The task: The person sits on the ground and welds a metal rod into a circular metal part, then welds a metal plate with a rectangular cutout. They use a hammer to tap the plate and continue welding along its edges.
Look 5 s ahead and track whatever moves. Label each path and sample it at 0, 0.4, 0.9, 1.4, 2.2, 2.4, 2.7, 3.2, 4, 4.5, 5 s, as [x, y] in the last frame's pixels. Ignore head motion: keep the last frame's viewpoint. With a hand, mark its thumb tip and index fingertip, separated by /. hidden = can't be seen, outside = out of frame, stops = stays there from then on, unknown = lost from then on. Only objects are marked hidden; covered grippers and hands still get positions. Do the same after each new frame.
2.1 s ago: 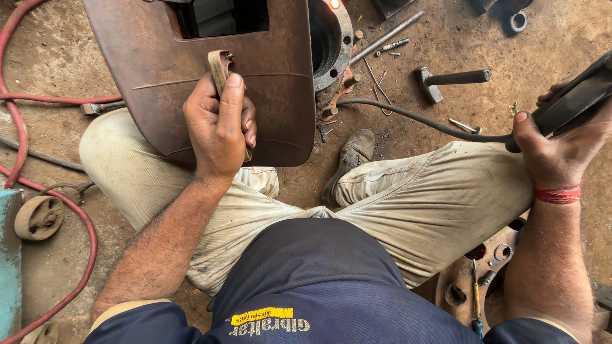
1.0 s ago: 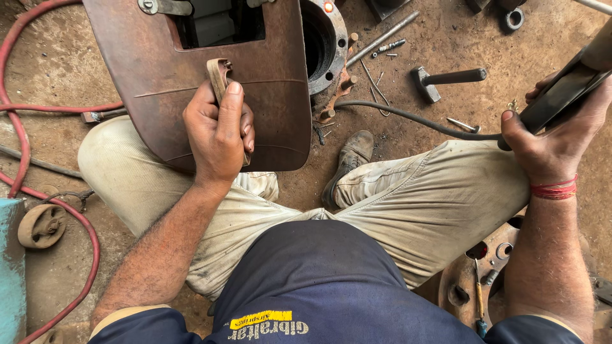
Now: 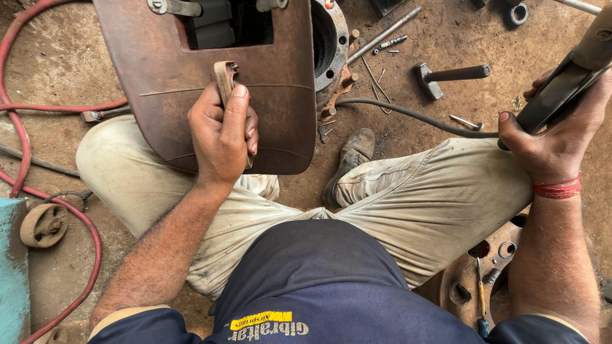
brown handheld welding shield: [216, 71] [261, 75] [326, 83] [324, 82] [322, 77] [291, 75] [197, 74] [185, 82] [166, 77] [169, 70] [184, 67]
black electrode holder with welding rod: [564, 86] [563, 90] [560, 92] [560, 92] [567, 85] [573, 94] [577, 91] [584, 82] [587, 63] [584, 73] [581, 77]
left hand: [241, 88]/[243, 110] [272, 108]/[270, 124] [310, 146]/[300, 149] [309, 143]/[296, 148] [306, 139]/[296, 141] [286, 118]/[279, 132] [224, 80]/[231, 94] [196, 68]/[206, 72] [198, 70]/[199, 72] [210, 74]/[211, 71] [223, 80]/[223, 83]
right hand: [508, 117]/[568, 75] [510, 118]/[563, 84] [510, 119]/[560, 79] [512, 119]/[565, 75] [518, 117]/[562, 85] [528, 115]/[566, 91] [533, 111]/[573, 83] [540, 98]/[600, 61] [524, 99]/[599, 54] [524, 107]/[596, 65] [520, 107]/[602, 65]

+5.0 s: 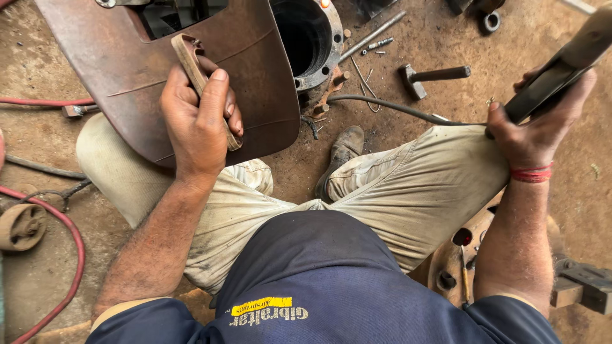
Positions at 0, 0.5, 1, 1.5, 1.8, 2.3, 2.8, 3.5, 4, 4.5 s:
brown handheld welding shield: [180, 59] [237, 71] [230, 65] [211, 25] [195, 16] [156, 50] [159, 50] [153, 47] [162, 59] [150, 60]
black electrode holder with welding rod: [555, 78] [571, 123] [487, 174] [483, 167] [495, 157] hidden hidden hidden hidden hidden
metal hammer: [431, 76] [431, 76] [431, 76] [431, 76] [431, 76] [421, 83] [395, 111] [408, 98] outside [395, 37]
left hand: [219, 73]/[219, 77] [224, 68]/[220, 67] [228, 65]/[223, 73] [231, 62]/[228, 69] [224, 58]/[219, 66] [204, 64]/[202, 72] [195, 61]/[196, 68] [193, 62]/[195, 69] [193, 58]/[194, 63] [183, 56]/[185, 63]
right hand: [501, 106]/[573, 67] [581, 106]/[575, 110] [503, 158]/[493, 164] [477, 170]/[476, 175] [459, 141]/[468, 137] [428, 87]/[437, 80] [406, 165]/[409, 163] [435, 133]/[439, 136] outside [369, 50]/[384, 38]

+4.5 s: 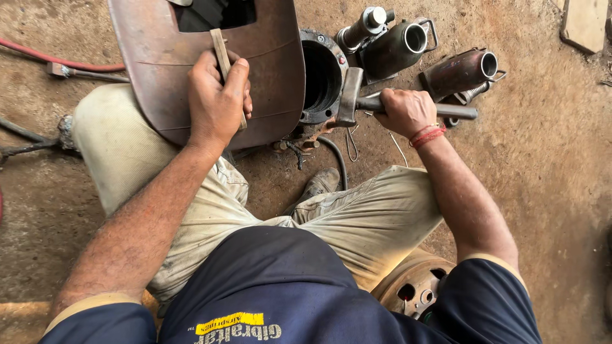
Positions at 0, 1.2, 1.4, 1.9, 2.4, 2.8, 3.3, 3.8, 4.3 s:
brown handheld welding shield: [210, 53] [225, 71] [227, 76] [231, 81] [232, 85] [232, 89] [232, 91] stops
metal hammer: [387, 104] [379, 84] [378, 91] [378, 89] [389, 91] [380, 80] [378, 73] [389, 68] [383, 70]
left hand: [244, 60]/[241, 66] [252, 59]/[249, 66] [255, 59]/[252, 68] [253, 59]/[253, 67] [253, 59]/[254, 70] [252, 58]/[255, 81] [250, 59]/[252, 83] [254, 61]/[255, 92] [253, 65]/[258, 81]
right hand: [377, 108]/[391, 103] [370, 93]/[381, 86] [370, 96]/[382, 91] [373, 97]/[384, 92] [379, 94]/[388, 91] [369, 88]/[378, 86] [374, 82]/[381, 81] [374, 80]/[378, 81] [375, 83]/[378, 87]

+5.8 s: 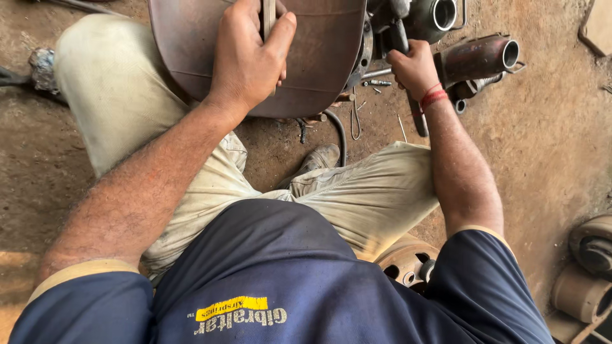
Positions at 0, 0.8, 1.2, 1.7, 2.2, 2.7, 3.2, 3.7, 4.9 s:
brown handheld welding shield: [258, 40] [260, 41] [258, 43] [259, 41] [264, 22] [262, 18] [268, 23] [264, 20] [269, 21]
metal hammer: [402, 46] [400, 48] [396, 43] [401, 55] [410, 57] [403, 51] [396, 46] [434, 62] [469, 66]
left hand: [291, 14]/[286, 29] [294, 19]/[289, 32] [293, 21]/[287, 36] [295, 22]/[290, 33] [302, 24]/[293, 32] stops
right hand: [393, 56]/[394, 61] [393, 59]/[393, 62] [394, 57]/[396, 58] [393, 64]/[393, 69] [397, 60]/[397, 65] [395, 61]/[396, 65] [392, 59]/[393, 61] [428, 44]/[426, 54] [448, 56]/[446, 62]

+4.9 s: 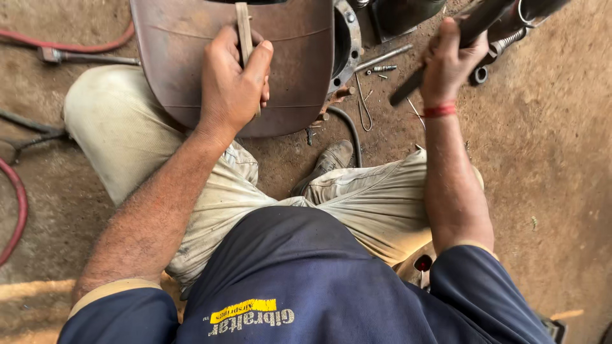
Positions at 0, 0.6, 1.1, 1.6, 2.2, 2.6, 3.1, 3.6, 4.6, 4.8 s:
brown handheld welding shield: [235, 50] [234, 42] [233, 45] [234, 46] [237, 39] [246, 38] [246, 45] [244, 45] [284, 73] [258, 56]
black electrode holder with welding rod: hidden hidden hidden hidden hidden hidden hidden hidden [444, 200] [450, 189]
metal hammer: [464, 33] [395, 43] [528, 28] [468, 36] [431, 45] [383, 34] [371, 41] [377, 39] [365, 127] [365, 127]
left hand: [267, 45]/[261, 54] [268, 48]/[263, 56] [265, 48]/[261, 58] [265, 51]/[261, 60] [269, 53]/[265, 61] [275, 53]/[270, 62] [275, 55]/[269, 64] [274, 59]/[268, 67] [282, 66]/[271, 84] [273, 59]/[267, 55]
right hand: [439, 27]/[438, 34] [385, 44]/[385, 48] [579, 2]/[546, 10] [430, 41]/[437, 46] [407, 47]/[411, 53] [380, 52]/[383, 50] [380, 67]/[380, 58] [375, 58]/[378, 49] [380, 180]/[381, 180] [417, 191]/[420, 199]

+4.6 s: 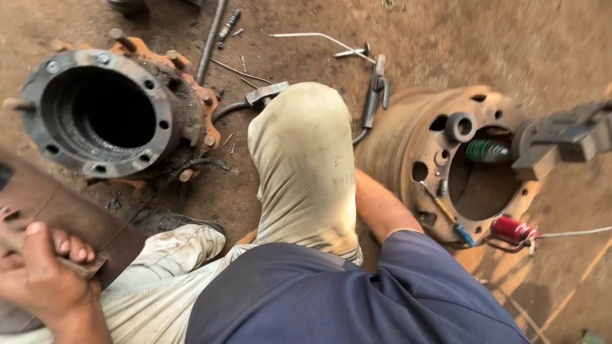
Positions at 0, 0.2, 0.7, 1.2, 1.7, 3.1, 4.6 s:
brown handheld welding shield: [53, 234] [3, 264] outside outside outside outside outside
black electrode holder with welding rod: [375, 94] [370, 79] [371, 102] [338, 11] outside [312, 46] [261, 41]
left hand: [42, 235]/[53, 254] [22, 245]/[13, 250] [23, 248]/[27, 248] outside outside outside/[8, 270] [5, 246]/[13, 246]
right hand: [305, 137]/[310, 132] [353, 104]/[365, 105] [364, 88]/[366, 91] [330, 30]/outside [319, 2]/outside [307, 63]/[318, 32] [281, 81]/[280, 15]

